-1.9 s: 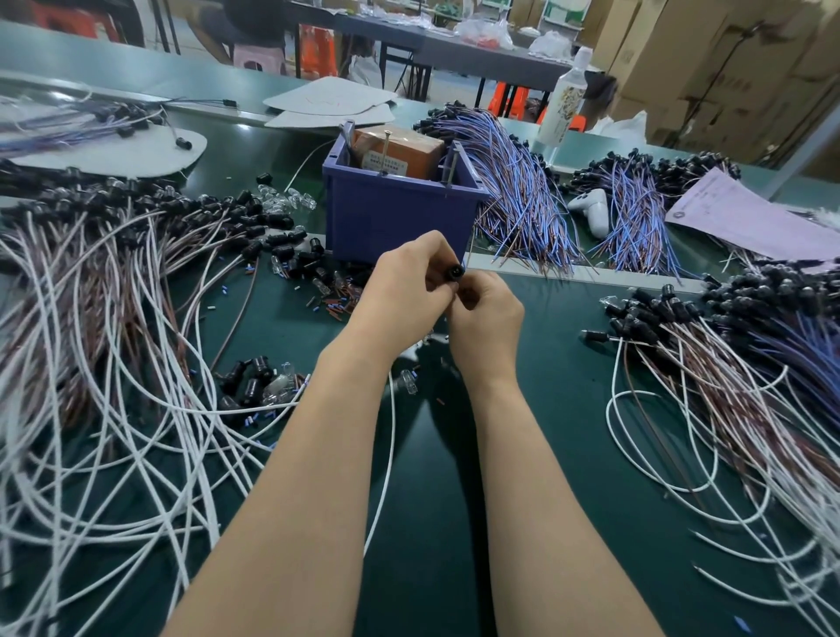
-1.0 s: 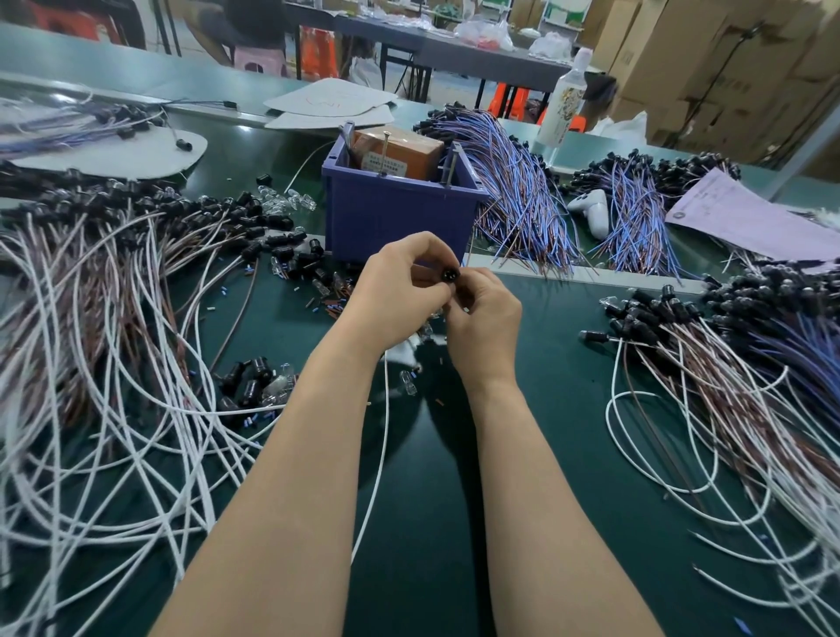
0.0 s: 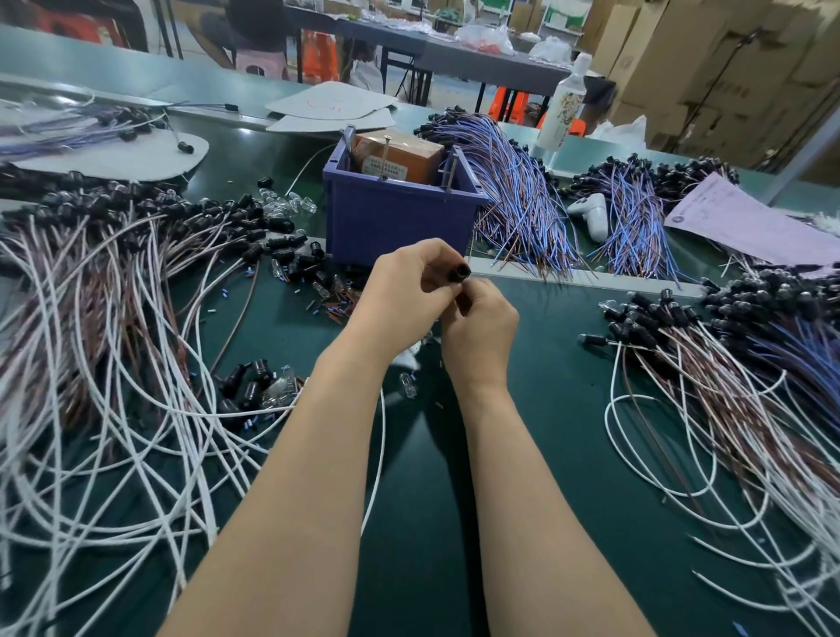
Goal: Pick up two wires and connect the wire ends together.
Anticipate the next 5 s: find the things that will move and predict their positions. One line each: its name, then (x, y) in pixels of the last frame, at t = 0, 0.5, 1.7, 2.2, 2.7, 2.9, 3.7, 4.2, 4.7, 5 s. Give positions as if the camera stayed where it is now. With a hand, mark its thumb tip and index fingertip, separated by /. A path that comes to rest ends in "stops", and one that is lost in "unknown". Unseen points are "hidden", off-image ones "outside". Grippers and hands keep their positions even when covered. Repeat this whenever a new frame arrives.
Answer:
white and brown wire pair with black socket: (458, 273) (453, 266) (437, 264) (426, 264) stops
left hand: (452, 286)/(466, 272) (451, 280)/(462, 262) (440, 274)/(439, 262) (433, 273)/(428, 264) (429, 276)/(424, 264) (428, 274)/(420, 265) (428, 266)/(422, 265) (423, 265)/(416, 263) (418, 266)/(416, 262) (420, 278)/(433, 261)
right hand: (455, 294)/(446, 297) (457, 284)/(444, 280) (446, 287)/(431, 288) (436, 285)/(426, 282) (433, 287)/(423, 284) (428, 291)/(418, 288) (432, 291)/(420, 287) (423, 294)/(411, 294) (423, 288)/(413, 292) (445, 296)/(430, 278)

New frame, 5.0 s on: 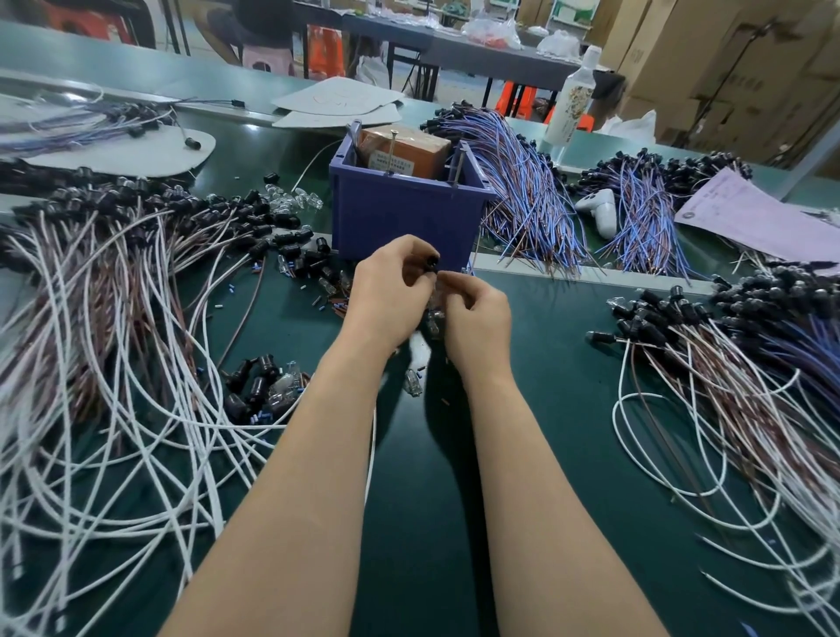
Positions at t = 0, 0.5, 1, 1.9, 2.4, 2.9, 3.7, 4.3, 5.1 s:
white and brown wire pair with black socket: (430, 264) (429, 272) (433, 272) (442, 277) (444, 283) (444, 277) (448, 282) (444, 279) (421, 251)
left hand: (425, 274)/(439, 257) (423, 282)/(443, 263) (424, 283)/(445, 261) (442, 282)/(450, 270) (438, 284)/(445, 275) (440, 281)/(446, 272) (452, 282)/(449, 279) (451, 270)/(452, 251) (388, 203)/(414, 228)
right hand: (451, 292)/(435, 274) (464, 266)/(464, 254) (456, 267)/(445, 256) (458, 277)/(450, 264) (456, 275)/(452, 278) (468, 266)/(453, 272) (460, 261)/(451, 275) (457, 264)/(459, 265) (515, 280)/(505, 299)

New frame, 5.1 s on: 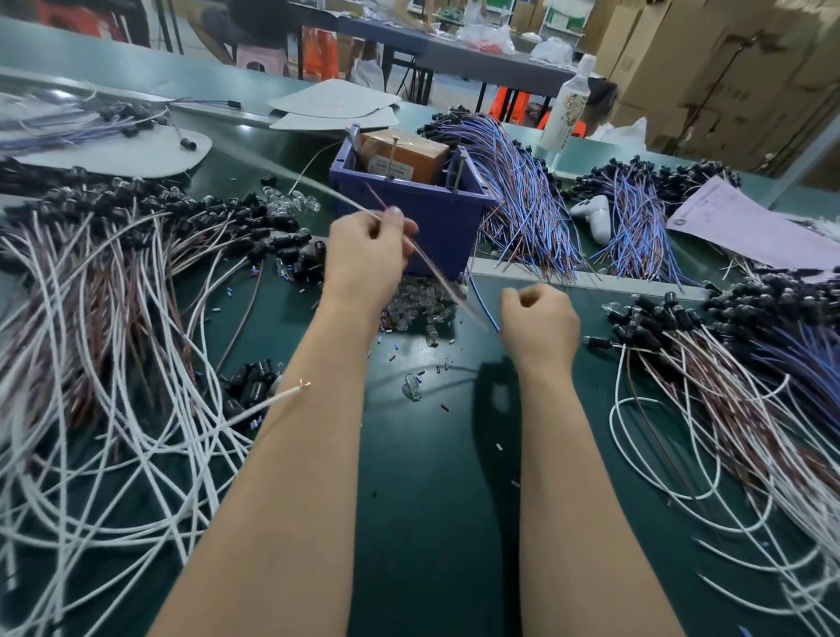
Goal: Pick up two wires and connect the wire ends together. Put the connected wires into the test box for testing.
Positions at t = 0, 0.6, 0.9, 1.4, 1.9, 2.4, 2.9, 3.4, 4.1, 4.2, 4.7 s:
white and brown wire pair with black socket: (423, 256) (400, 249) (418, 296) (435, 332) (428, 329) (429, 330) (428, 328) (434, 328) (401, 319) (401, 317) (461, 308)
left hand: (390, 208)/(416, 234) (339, 153)/(373, 164) (304, 136)/(349, 150) (371, 189)/(385, 206) (382, 188)/(394, 205) (389, 190)/(397, 204) (387, 192)/(395, 205) (441, 204)/(435, 235) (308, 213)/(273, 193) (322, 206)/(261, 149) (450, 306)/(461, 296)
right hand: (515, 286)/(504, 304) (426, 274)/(409, 292) (445, 311)/(441, 330) (489, 221)/(475, 209) (455, 231)/(453, 213) (460, 229)/(453, 211) (458, 228)/(451, 211) (437, 240)/(430, 247) (493, 339)/(477, 333) (498, 322)/(497, 313) (470, 316)/(459, 291)

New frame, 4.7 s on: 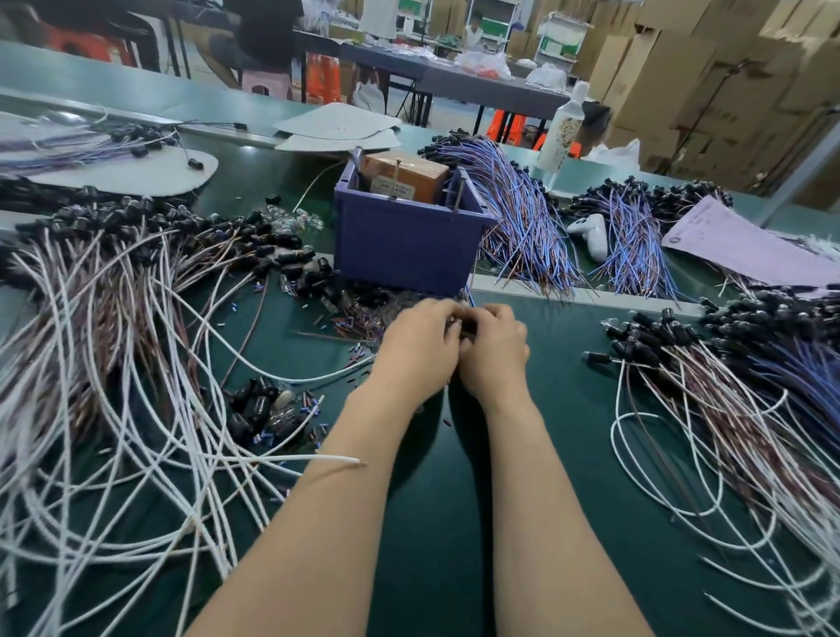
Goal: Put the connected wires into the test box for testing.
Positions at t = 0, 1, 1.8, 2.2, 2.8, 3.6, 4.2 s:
white and brown wire pair with black socket: (462, 323) (435, 298) (402, 282) (406, 295) (419, 303) (433, 303) (414, 295)
small clear bulb: (415, 402) (415, 402) (406, 396) (423, 295) (430, 303) (434, 295) (437, 289)
left hand: (451, 322)/(462, 311) (436, 292)/(437, 302) (403, 289)/(402, 275) (407, 307)/(411, 291) (416, 312)/(425, 299) (442, 304)/(435, 298) (413, 303)/(420, 289)
right hand: (471, 331)/(460, 307) (444, 292)/(438, 302) (403, 389)/(417, 389) (435, 297)/(433, 285) (435, 296)/(426, 295) (450, 297)/(443, 292) (442, 290)/(447, 283)

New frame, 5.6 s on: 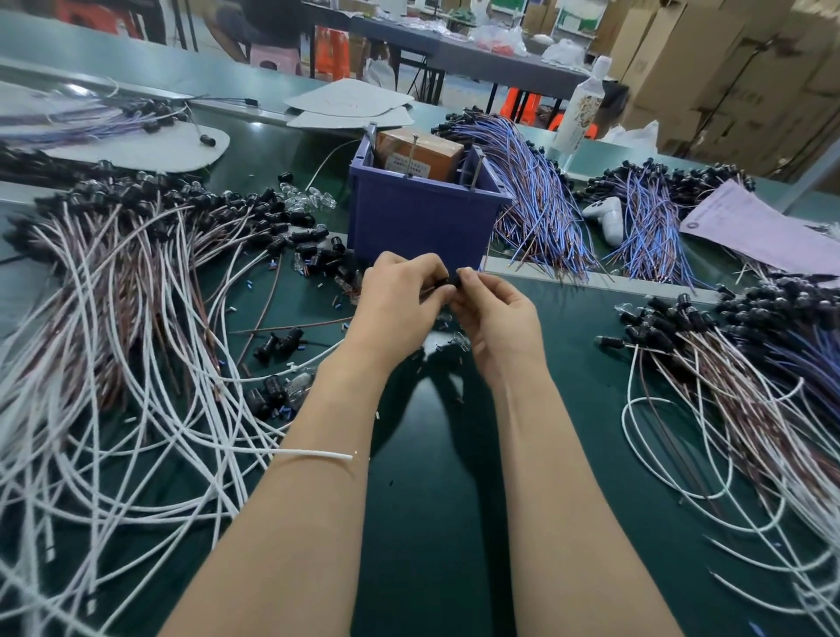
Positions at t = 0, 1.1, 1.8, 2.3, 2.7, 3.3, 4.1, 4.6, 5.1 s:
white and brown wire pair with black socket: (451, 278) (451, 232) (431, 256) (434, 376) (436, 374) (436, 375) (436, 376) (461, 357) (545, 255)
left hand: (452, 282)/(445, 276) (429, 193)/(453, 225) (345, 172)/(378, 182) (390, 191)/(401, 201) (407, 199)/(419, 211) (420, 201)/(430, 213) (425, 204)/(433, 216) (385, 170)/(377, 142) (546, 258)/(548, 282)
right hand: (461, 273)/(461, 276) (488, 226)/(469, 238) (474, 244)/(462, 251) (486, 221)/(488, 210) (481, 213)/(480, 202) (480, 220)/(480, 204) (473, 220)/(471, 198) (515, 288)/(518, 285) (576, 236)/(572, 230)

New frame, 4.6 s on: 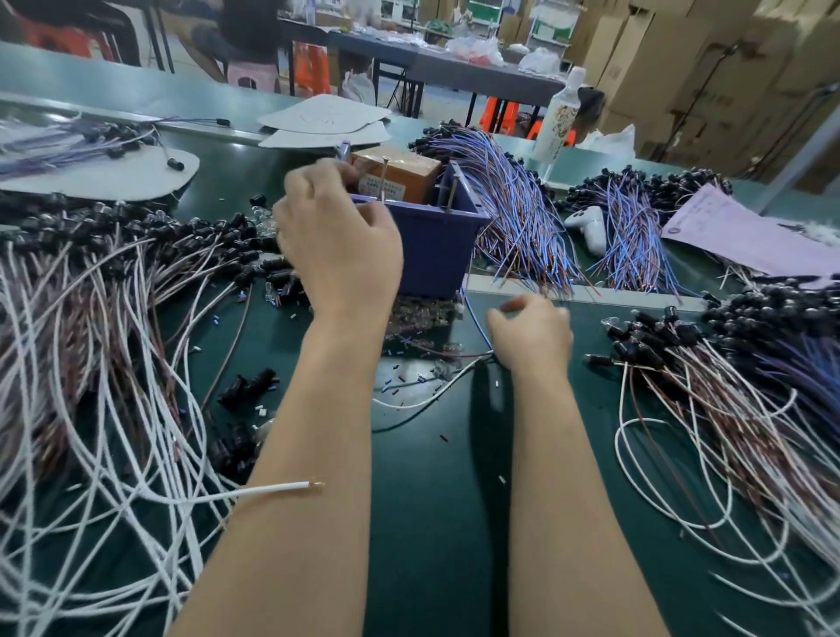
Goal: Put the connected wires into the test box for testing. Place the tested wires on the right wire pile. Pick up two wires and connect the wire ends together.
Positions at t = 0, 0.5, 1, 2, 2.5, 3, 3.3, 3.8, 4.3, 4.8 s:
white and brown wire pair with black socket: (446, 384) (527, 280) outside hidden hidden hidden hidden hidden hidden hidden
white and brown wire pair with black socket: hidden hidden hidden hidden hidden hidden hidden (440, 178) (442, 276) (432, 298)
left hand: (354, 198)/(345, 169) (528, 283)/(531, 307) (741, 142)/(758, 155) (391, 187)/(413, 178) (255, 219)/(256, 204) (267, 316)/(260, 320) (271, 316)/(261, 318) (420, 185)/(449, 179) (420, 273)/(435, 306) (394, 296)/(412, 324)
right hand: (499, 310)/(502, 306) (558, 260)/(554, 253) outside (349, 328)/(354, 326) (278, 329)/(288, 325) (297, 350)/(286, 350) (303, 349)/(291, 358) (364, 275)/(339, 294) (455, 258)/(440, 266) (493, 285)/(484, 289)

